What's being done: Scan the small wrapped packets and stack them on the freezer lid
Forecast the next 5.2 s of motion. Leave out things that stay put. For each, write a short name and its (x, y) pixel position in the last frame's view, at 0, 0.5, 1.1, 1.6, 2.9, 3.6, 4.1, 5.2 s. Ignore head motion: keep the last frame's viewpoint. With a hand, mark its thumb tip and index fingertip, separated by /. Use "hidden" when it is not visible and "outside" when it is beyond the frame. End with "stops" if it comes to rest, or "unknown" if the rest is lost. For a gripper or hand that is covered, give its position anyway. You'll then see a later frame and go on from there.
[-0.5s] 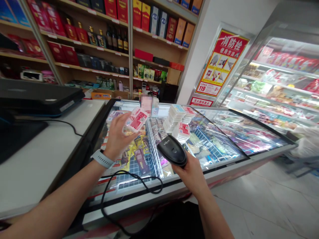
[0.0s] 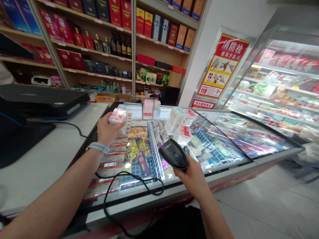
black handheld barcode scanner: (174, 155) (179, 157) (211, 168) (217, 174) (172, 154) (172, 153) (172, 154) (180, 156)
red-label wrapped packet: (129, 120) (119, 117) (119, 117) (119, 117) (119, 117) (119, 117) (119, 117) hidden
red-label wrapped packet: (186, 131) (186, 131) (186, 131) (186, 131) (149, 134) (149, 134) (149, 133) hidden
right hand: (177, 166)/(176, 163) (182, 169)/(181, 167) (208, 178)/(207, 174) (216, 183)/(214, 181) (175, 167)/(175, 163) (175, 166)/(175, 162) (174, 165)/(175, 162) (181, 168)/(179, 163)

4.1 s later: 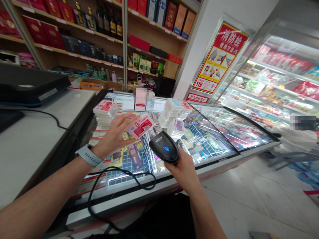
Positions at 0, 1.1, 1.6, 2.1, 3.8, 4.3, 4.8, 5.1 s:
black handheld barcode scanner: (165, 148) (173, 151) (181, 151) (202, 157) hidden hidden (163, 139) (165, 146)
red-label wrapped packet: (141, 126) hidden (104, 104) stops
purple-label wrapped packet: (179, 126) (179, 126) (179, 126) (179, 126) (136, 126) (138, 125) (140, 124) (144, 125)
right hand: (167, 160)/(168, 157) (174, 163)/(173, 157) (181, 162)/(180, 157) (199, 164)/(197, 161) unknown

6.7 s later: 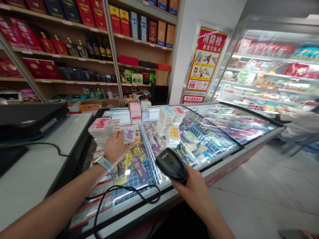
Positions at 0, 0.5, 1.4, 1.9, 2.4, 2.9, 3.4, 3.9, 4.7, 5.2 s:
black handheld barcode scanner: (171, 165) (179, 170) (195, 173) (204, 171) (217, 179) (188, 166) (167, 162) (164, 160) (175, 165) (180, 167)
yellow-label wrapped packet: (174, 133) (174, 133) (174, 133) (174, 133) (175, 132) (149, 143) (141, 144) (139, 144) (127, 132) (127, 133)
left hand: (134, 141)/(125, 131) (130, 146)/(132, 142) (129, 144)/(135, 139) (159, 141)/(152, 132) (182, 139)/(172, 131) (149, 153)/(148, 133) (140, 155)/(137, 135) (140, 156)/(137, 134) (136, 136)/(124, 131) (137, 138)/(127, 131)
right hand: (176, 179)/(174, 175) (185, 186)/(183, 181) (198, 188)/(197, 184) (205, 186)/(203, 181) (218, 194)/(216, 190) (191, 181)/(190, 175) (172, 175)/(172, 172) (169, 173)/(168, 169) (179, 178)/(178, 173) (184, 181)/(183, 175)

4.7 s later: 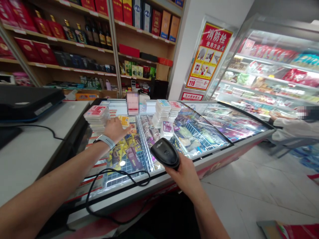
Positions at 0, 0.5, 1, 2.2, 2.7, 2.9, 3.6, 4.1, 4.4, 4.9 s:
black handheld barcode scanner: (165, 153) (169, 155) (189, 160) (174, 151) (146, 141) (143, 142) (143, 143) (153, 147) (156, 149) (182, 156)
purple-label wrapped packet: (167, 127) (167, 127) (167, 127) (141, 127) (129, 128) (129, 128) (129, 128) (116, 122) (119, 124) (121, 124)
right hand: (168, 165)/(168, 160) (172, 167)/(172, 162) (189, 171)/(189, 168) (172, 161)/(172, 158) (145, 154)/(148, 152) (142, 154)/(144, 151) (143, 154)/(144, 151) (153, 158)/(153, 156) (157, 162)/(157, 159) (181, 167)/(180, 163)

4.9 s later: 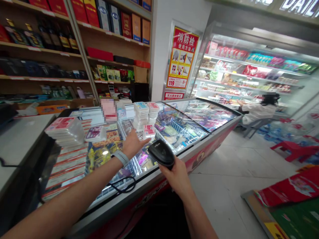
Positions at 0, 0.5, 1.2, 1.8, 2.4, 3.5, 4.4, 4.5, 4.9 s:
black handheld barcode scanner: (161, 153) (182, 160) (151, 157) (136, 155) (138, 156) (154, 157) (177, 163) (173, 162) (153, 156)
red-label wrapped packet: (149, 130) (138, 133) (117, 140) (114, 140) (107, 136) (94, 129) stops
yellow-label wrapped packet: hidden hidden (149, 131) (149, 131) (149, 131) (149, 131) (146, 133) (142, 135) (116, 138)
right hand: (161, 164)/(161, 160) (180, 167)/(180, 164) (152, 168)/(151, 165) (139, 169)/(140, 164) (141, 168)/(142, 165) (157, 168)/(158, 167) (176, 172)/(175, 170) (173, 172)/(172, 170) (153, 166)/(153, 163)

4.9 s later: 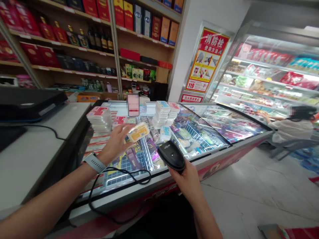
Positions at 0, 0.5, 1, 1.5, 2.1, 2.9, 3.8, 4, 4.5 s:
black handheld barcode scanner: (171, 155) (153, 149) (152, 148) (153, 149) (159, 151) (191, 166) (179, 163) (171, 158) (157, 151)
yellow-label wrapped packet: (139, 131) (132, 130) (132, 129) (130, 127) (118, 119) (118, 120) (118, 120) (118, 120) hidden
blue-label wrapped packet: (165, 132) (165, 132) (165, 132) (165, 132) (165, 132) (165, 132) (148, 134) (140, 134) (136, 133)
left hand: (134, 141)/(135, 126) (126, 137)/(127, 124) (126, 137)/(127, 123) (126, 135)/(123, 121) (125, 122)/(114, 111) (172, 138)/(160, 131) (143, 142)/(145, 129) (133, 140)/(137, 127) (127, 138)/(131, 126)
right hand: (171, 166)/(171, 163) (153, 159)/(154, 155) (152, 158)/(153, 156) (153, 158)/(155, 156) (160, 161)/(161, 158) (190, 174)/(189, 172) (178, 171)/(178, 169) (171, 168)/(171, 165) (157, 162)/(158, 159)

